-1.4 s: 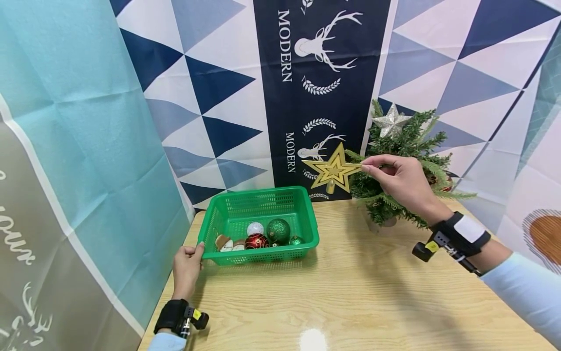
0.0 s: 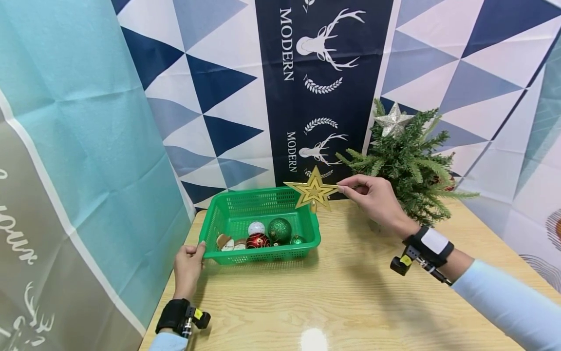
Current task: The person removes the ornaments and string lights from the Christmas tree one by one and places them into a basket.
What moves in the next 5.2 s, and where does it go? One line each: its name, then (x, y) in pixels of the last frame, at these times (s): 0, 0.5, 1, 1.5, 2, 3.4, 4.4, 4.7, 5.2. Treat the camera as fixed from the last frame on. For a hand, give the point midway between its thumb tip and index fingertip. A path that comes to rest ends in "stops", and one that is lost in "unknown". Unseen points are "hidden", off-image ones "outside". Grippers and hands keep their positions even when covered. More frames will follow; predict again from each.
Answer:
gold star ornament: (314, 190) (307, 192) (305, 195) (299, 199) (294, 206) (300, 214) (301, 220) stops
right hand: (349, 188) (341, 189) (339, 193) (331, 196) (326, 207) (325, 220) (316, 216) (364, 137) (428, 106)

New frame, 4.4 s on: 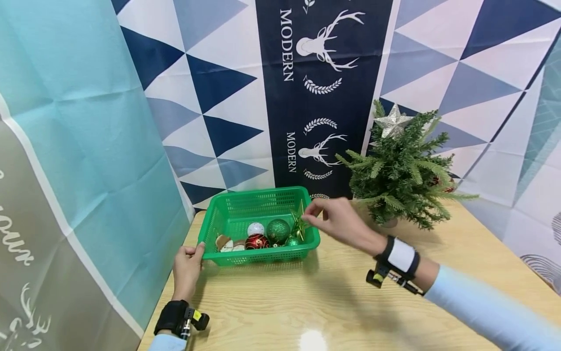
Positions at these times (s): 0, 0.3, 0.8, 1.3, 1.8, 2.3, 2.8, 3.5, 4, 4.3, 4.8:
silver star ornament: (394, 122) (394, 122) (394, 122) (392, 121) (393, 121) (392, 122) (395, 107) (362, 126) (340, 151) (336, 161) (329, 170)
right hand: (316, 217) (363, 138) (428, 108) (422, 116) (419, 114) (420, 113) (424, 98) (393, 121) (371, 145) (364, 156) (359, 165)

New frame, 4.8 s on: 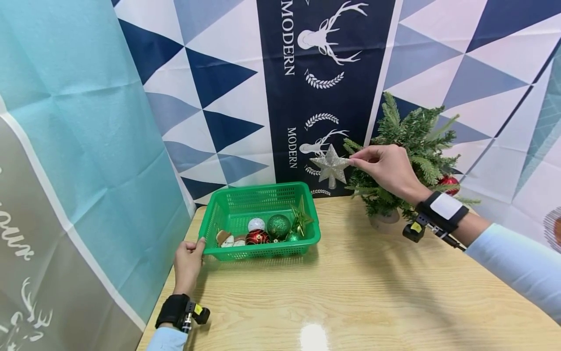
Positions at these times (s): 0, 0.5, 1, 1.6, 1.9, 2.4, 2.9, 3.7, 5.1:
silver star ornament: (331, 166) (325, 174) (320, 179) (315, 183) (312, 186) (307, 194) (300, 202) (289, 227) (283, 239)
right hand: (361, 161) (353, 171) (348, 178) (342, 184) (340, 188) (334, 194) (327, 202) (312, 225) (303, 240)

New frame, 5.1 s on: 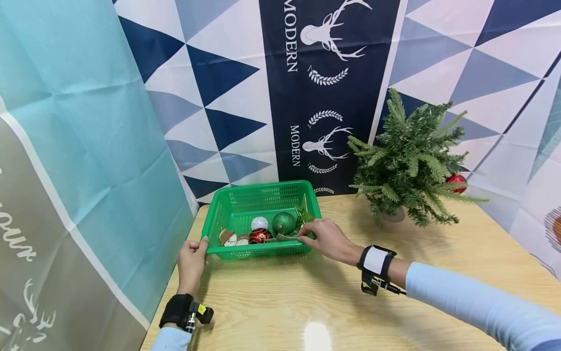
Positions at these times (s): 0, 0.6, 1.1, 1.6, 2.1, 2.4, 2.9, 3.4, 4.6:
red ribbed ball ornament: (457, 183) (457, 183) (457, 183) (459, 181) (462, 180) (468, 174) (468, 168) (483, 160) (466, 161)
right hand: (307, 239) (340, 220) (500, 151) (469, 168) (472, 159) (481, 152) (488, 143) (510, 132) (482, 134)

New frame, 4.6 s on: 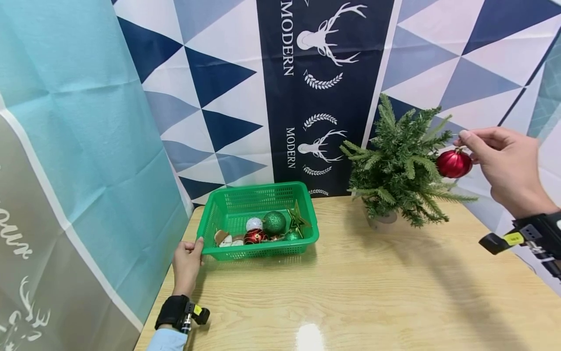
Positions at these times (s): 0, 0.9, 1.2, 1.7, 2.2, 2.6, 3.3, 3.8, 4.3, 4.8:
red ribbed ball ornament: (453, 164) (449, 161) (436, 165) (416, 171) (393, 179) (369, 190) (332, 208) (315, 218) (302, 222) (290, 230)
right hand: (468, 138) (467, 131) (456, 134) (434, 143) (408, 153) (382, 168) (341, 189) (322, 199) (307, 204) (295, 213)

